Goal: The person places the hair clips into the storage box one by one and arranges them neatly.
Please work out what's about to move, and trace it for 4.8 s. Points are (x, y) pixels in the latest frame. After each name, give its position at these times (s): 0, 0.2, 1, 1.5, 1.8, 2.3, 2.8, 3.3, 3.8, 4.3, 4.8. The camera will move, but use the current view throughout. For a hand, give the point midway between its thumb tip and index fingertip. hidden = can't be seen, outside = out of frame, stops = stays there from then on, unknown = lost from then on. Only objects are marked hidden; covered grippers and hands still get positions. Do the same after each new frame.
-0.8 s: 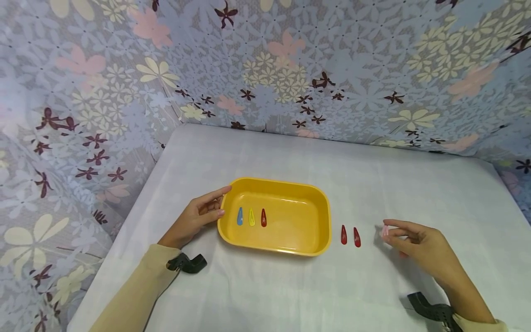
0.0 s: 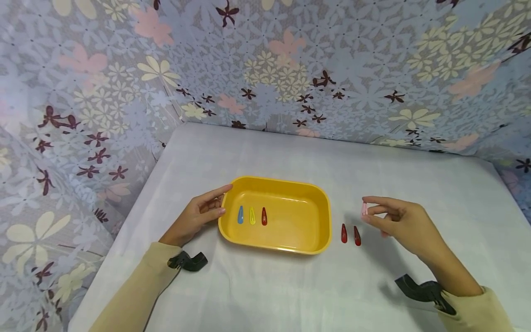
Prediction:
pink hair clip: (364, 209) (352, 206) (290, 212) (277, 215) stops
right hand: (367, 207) (355, 205) (293, 211) (281, 216) (278, 217) (277, 218) (299, 198) (360, 212) (366, 226) (360, 232) (357, 235)

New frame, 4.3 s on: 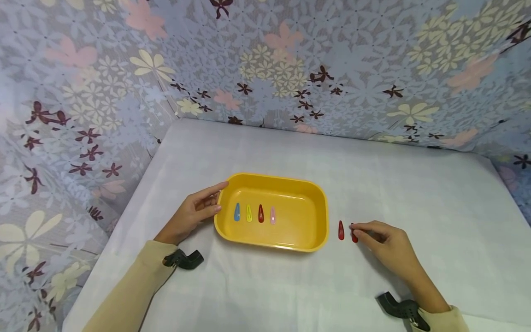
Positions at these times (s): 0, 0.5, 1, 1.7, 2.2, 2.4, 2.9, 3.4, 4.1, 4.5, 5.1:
red hair clip: (354, 233) (353, 232) (353, 233) (354, 234) (356, 235) (357, 234) (360, 232) (358, 219) (316, 210) (292, 211) (280, 215)
right hand: (358, 229) (355, 232) (354, 232) (356, 233) (358, 232) (360, 230) (364, 227) (361, 215) (320, 209) (297, 211) (283, 217)

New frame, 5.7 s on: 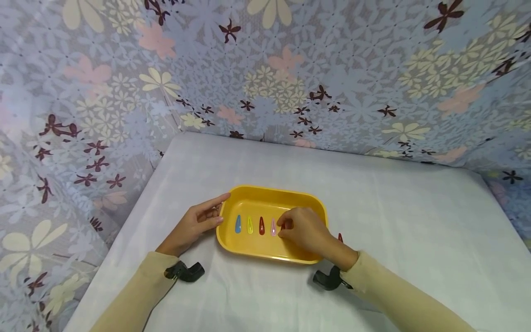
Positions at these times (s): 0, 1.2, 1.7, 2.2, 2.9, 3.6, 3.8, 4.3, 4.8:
red hair clip: (340, 238) (341, 242) (340, 241) (341, 241) (342, 243) (344, 230) (335, 227) (314, 225) (296, 224)
right hand: (285, 230) (347, 239) (343, 240) (342, 240) (344, 241) (346, 225) (337, 222) (318, 222) (299, 223)

